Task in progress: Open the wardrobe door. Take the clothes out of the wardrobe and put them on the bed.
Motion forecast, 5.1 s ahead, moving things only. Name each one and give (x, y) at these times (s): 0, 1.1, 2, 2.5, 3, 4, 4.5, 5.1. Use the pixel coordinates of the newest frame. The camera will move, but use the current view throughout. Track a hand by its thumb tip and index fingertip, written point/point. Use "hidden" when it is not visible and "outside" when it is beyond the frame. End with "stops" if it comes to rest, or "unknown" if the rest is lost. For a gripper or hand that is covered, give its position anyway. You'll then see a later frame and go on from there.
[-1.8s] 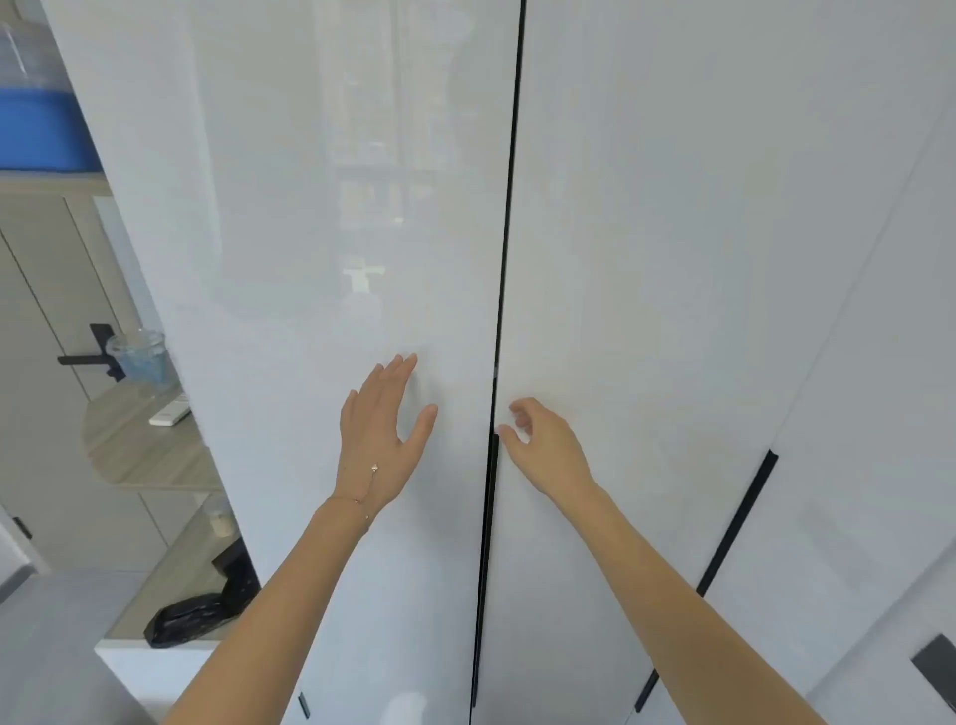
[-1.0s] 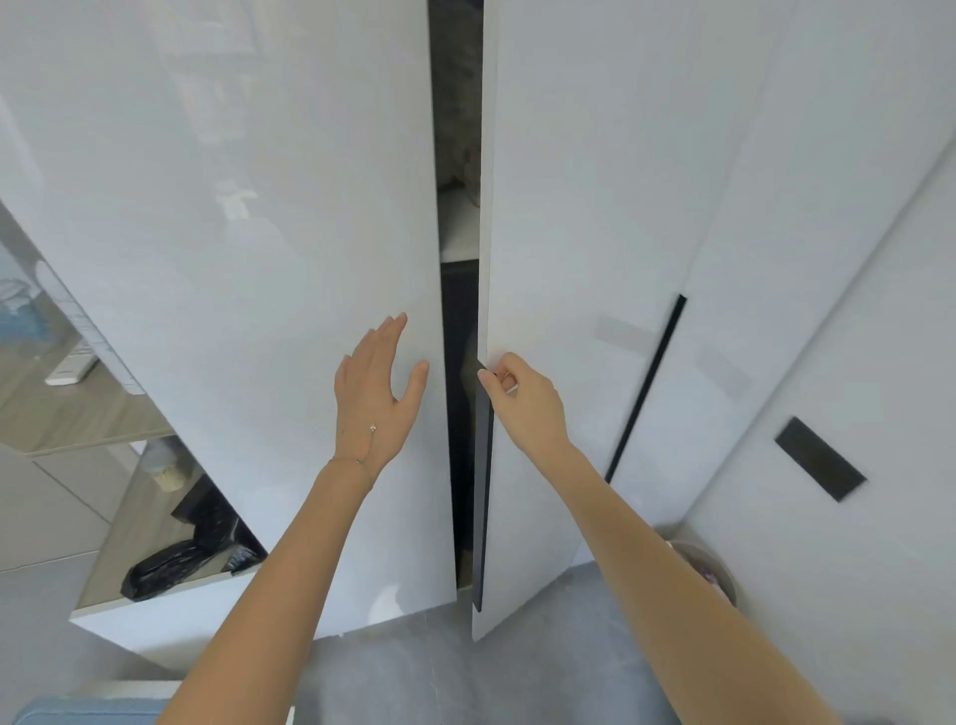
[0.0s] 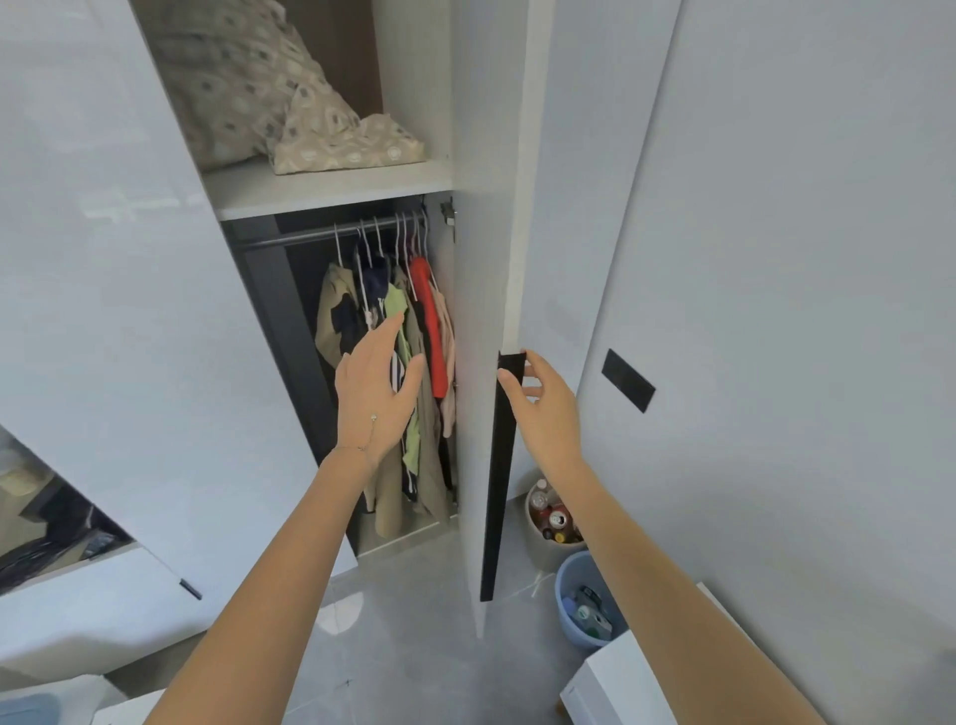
white wardrobe door with black handle: (485, 306) (504, 334) stops
plain white wardrobe door: (127, 314) (127, 314) (86, 290) (49, 342) outside outside stops
tan and black jacket on hanger: (344, 336) (344, 336) (344, 336) (344, 336) (344, 336) (344, 336) (344, 336) (338, 358)
left hand: (416, 351)/(400, 313) (208, 296)/(173, 262) (234, 282)/(165, 235) (89, 414)/outside outside (207, 375)/(171, 341) (238, 332)/(216, 306) (250, 328)/(238, 306)
right hand: (502, 369)/(510, 350) (283, 306)/(295, 272) (278, 307)/(275, 276) (147, 402)/(144, 358) outside (287, 366)/(284, 330) (326, 333)/(329, 303) (340, 306)/(351, 308)

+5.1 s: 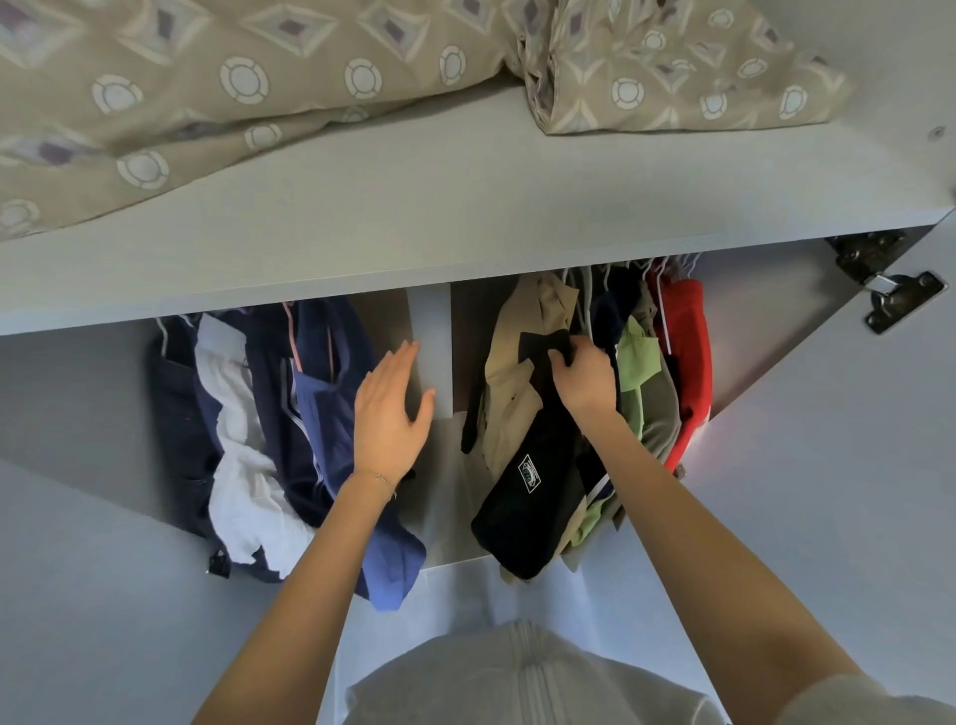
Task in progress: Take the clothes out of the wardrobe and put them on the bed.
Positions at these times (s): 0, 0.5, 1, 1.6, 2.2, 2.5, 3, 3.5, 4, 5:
tan and black jacket on hanger: (533, 426) (524, 441) (511, 443) (512, 456) (546, 500) (585, 579) outside outside outside hidden
blue trousers on pink hanger: (347, 441) (347, 441) (358, 447) (410, 445) (477, 450) (514, 493) (566, 621) outside outside hidden
left hand: (429, 389)/(412, 345) (402, 397)/(382, 357) (327, 369)/(292, 344) (393, 343)/(403, 336) (487, 383)/(495, 375) (550, 441)/(557, 441) (694, 633)/(693, 643) outside/(677, 675) outside unknown
right hand: (555, 351)/(566, 350) (556, 346)/(559, 370) (525, 332)/(529, 359) (526, 347)/(532, 378) (555, 400)/(560, 430) (593, 474)/(599, 507) (686, 706)/outside outside unknown

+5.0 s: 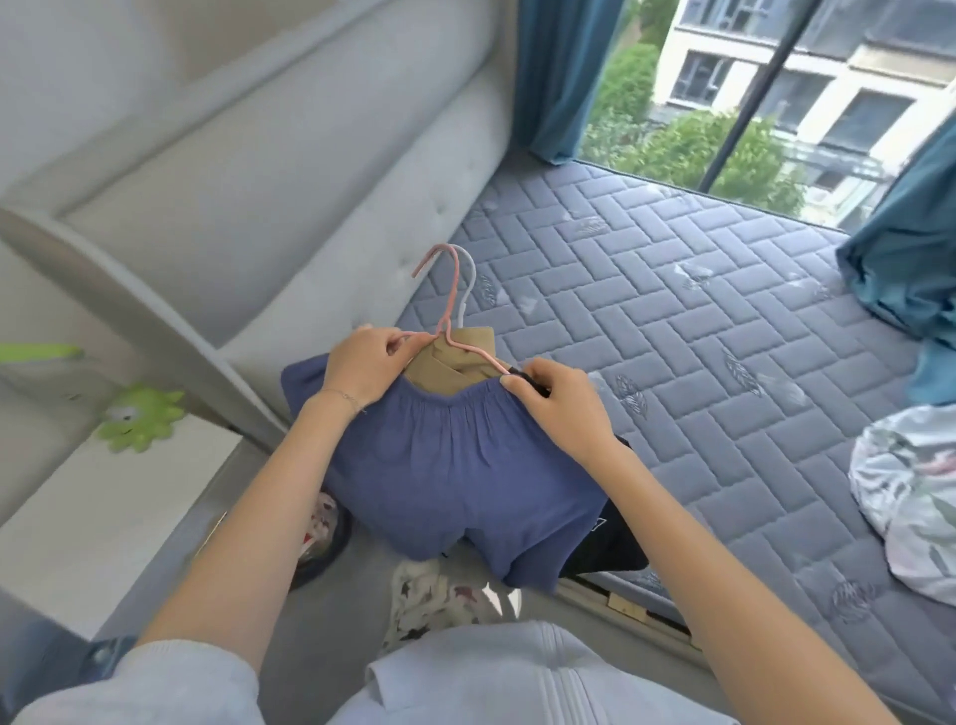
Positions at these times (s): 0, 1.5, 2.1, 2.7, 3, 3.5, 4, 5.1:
tan and black jacket on hanger: (597, 538) (566, 460) (558, 468) stops
blue trousers on pink hanger: (448, 478) (471, 400) (455, 399) stops
left hand: (429, 329)/(388, 364) (482, 297)/(472, 304) (451, 297)/(448, 279) (338, 312)/(317, 289) (199, 432)/(153, 413) outside unknown
right hand: (507, 371)/(533, 397) (519, 312)/(521, 312) (484, 298)/(495, 284) (388, 302)/(392, 273) (265, 396)/(251, 357) outside outside unknown

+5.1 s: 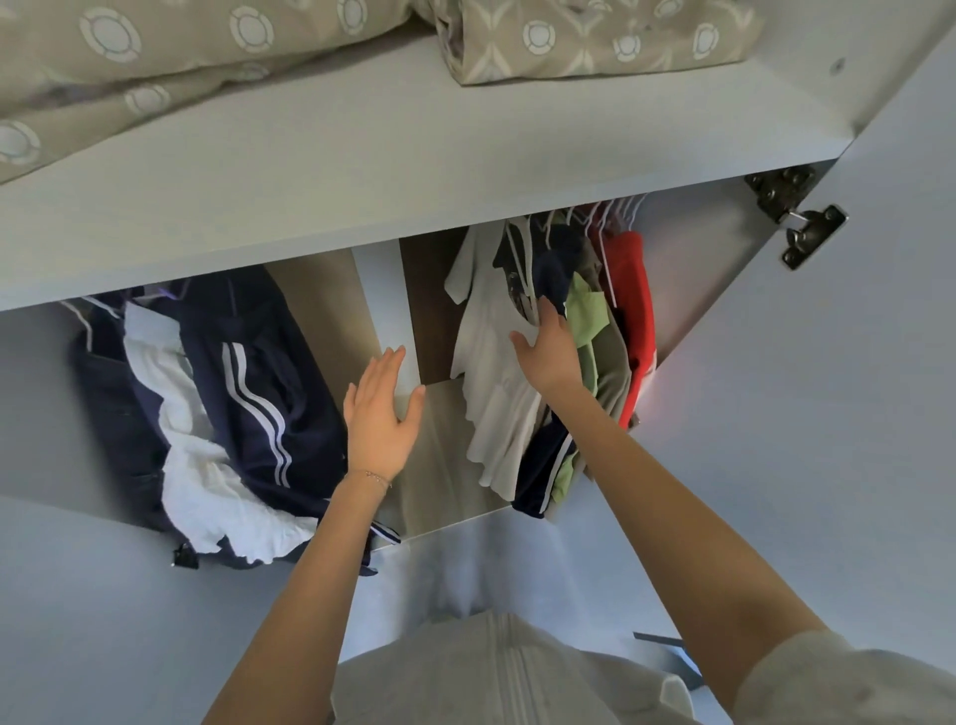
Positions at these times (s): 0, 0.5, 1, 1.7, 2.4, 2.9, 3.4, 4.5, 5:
white T-shirt on hanger: (497, 366) (493, 373) (471, 402) (455, 455) (442, 431) (471, 454) (533, 569) outside hidden
navy and white jacket on hanger: (550, 404) (550, 404) (550, 404) (550, 404) (526, 365) (537, 372) (630, 481) outside hidden
left hand: (418, 384)/(399, 349) (434, 377)/(420, 343) (457, 336)/(453, 323) (456, 369)/(459, 368) (444, 351)/(443, 363) (493, 366)/(484, 379) (603, 484)/(589, 495) unknown
right hand: (517, 334)/(541, 303) (531, 308)/(525, 319) (481, 365)/(477, 376) (548, 332)/(559, 315) (551, 309)/(546, 331) (531, 395)/(531, 427) (599, 540)/(612, 576) unknown

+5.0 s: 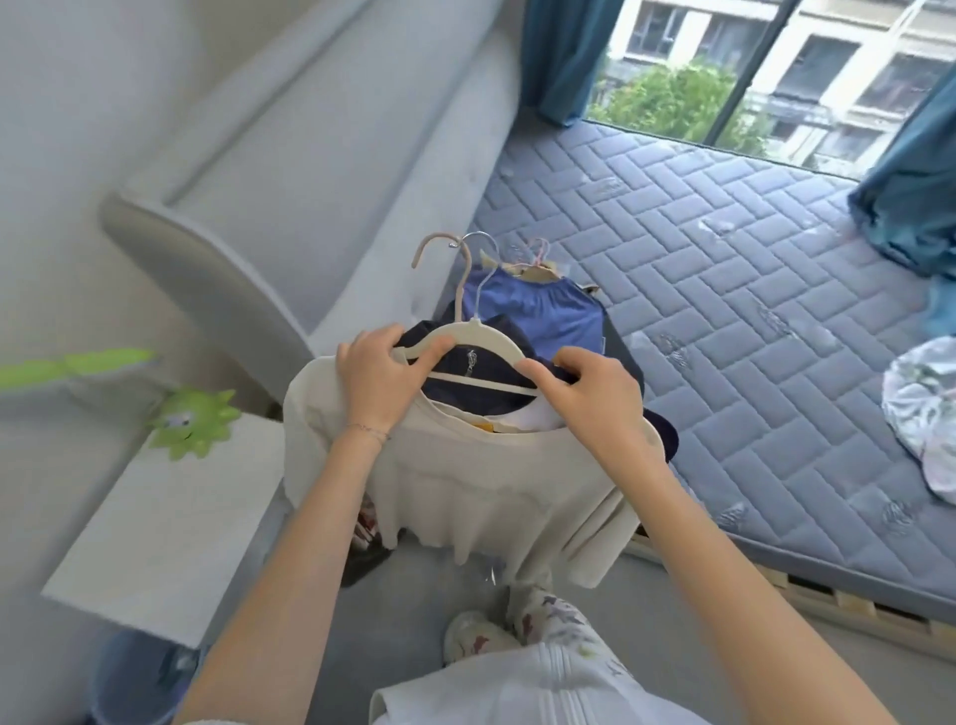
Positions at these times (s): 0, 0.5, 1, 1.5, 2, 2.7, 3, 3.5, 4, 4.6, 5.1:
white T-shirt on hanger: (478, 478) (544, 349) (529, 356) (522, 372) (513, 378) stops
navy and white jacket on hanger: (478, 374) (556, 263) (544, 281) (533, 283) (417, 395) stops
left hand: (451, 337)/(398, 367) (550, 205)/(510, 227) (533, 242)/(519, 252) (513, 268)/(510, 264) (510, 254)/(504, 235) (326, 424)/(290, 401) (173, 705)/(103, 709) outside unknown
right hand: (520, 359)/(575, 392) (598, 226)/(621, 253) (574, 251)/(577, 267) (557, 282)/(565, 275) (542, 254)/(550, 238) (391, 375)/(367, 342) (240, 600)/(186, 572) outside unknown

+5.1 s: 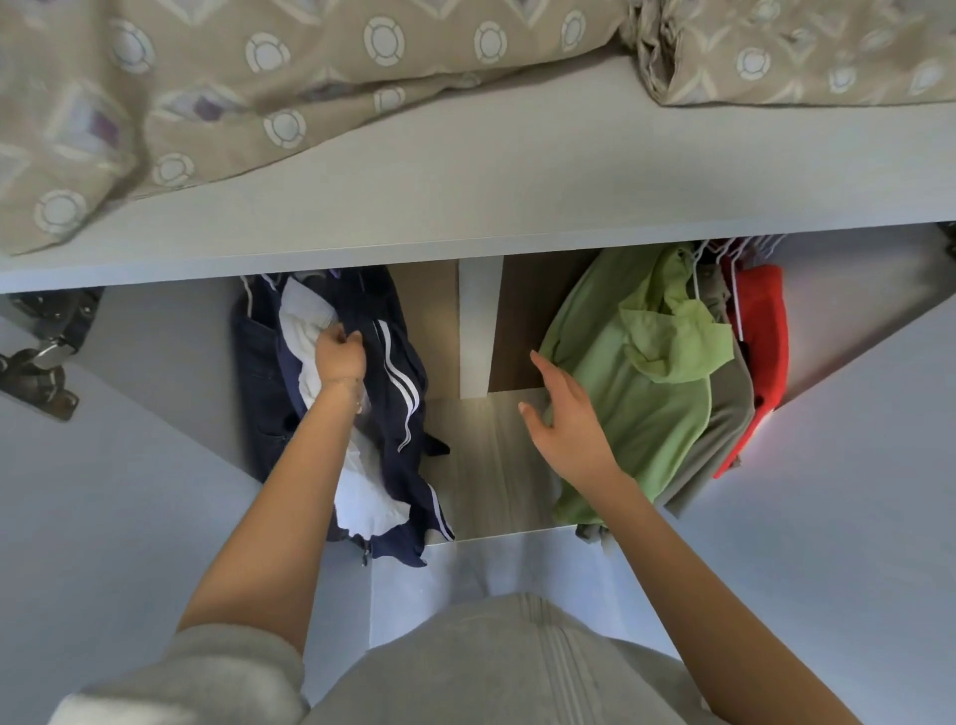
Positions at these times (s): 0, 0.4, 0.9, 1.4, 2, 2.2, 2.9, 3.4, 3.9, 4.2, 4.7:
navy striped trousers on purple hanger: (391, 404) (437, 410) (517, 424) (553, 417) (556, 428) (562, 429) (611, 500) (717, 722) outside outside hidden
light green hoodie on hanger: (635, 381) (635, 381) (635, 381) (604, 387) (613, 400) (601, 415) (677, 504) (838, 701) outside outside hidden
left hand: (358, 339)/(362, 332) (428, 328)/(434, 315) (524, 370)/(533, 360) (557, 376)/(566, 364) (573, 383)/(570, 368) (587, 388)/(582, 375) (664, 450)/(692, 456) outside outside unknown
right hand: (529, 403)/(538, 353) (586, 401)/(603, 353) (672, 360)/(698, 321) (670, 321)/(669, 325) (690, 325)/(679, 335) (653, 367)/(646, 377) (692, 486)/(687, 480) outside unknown

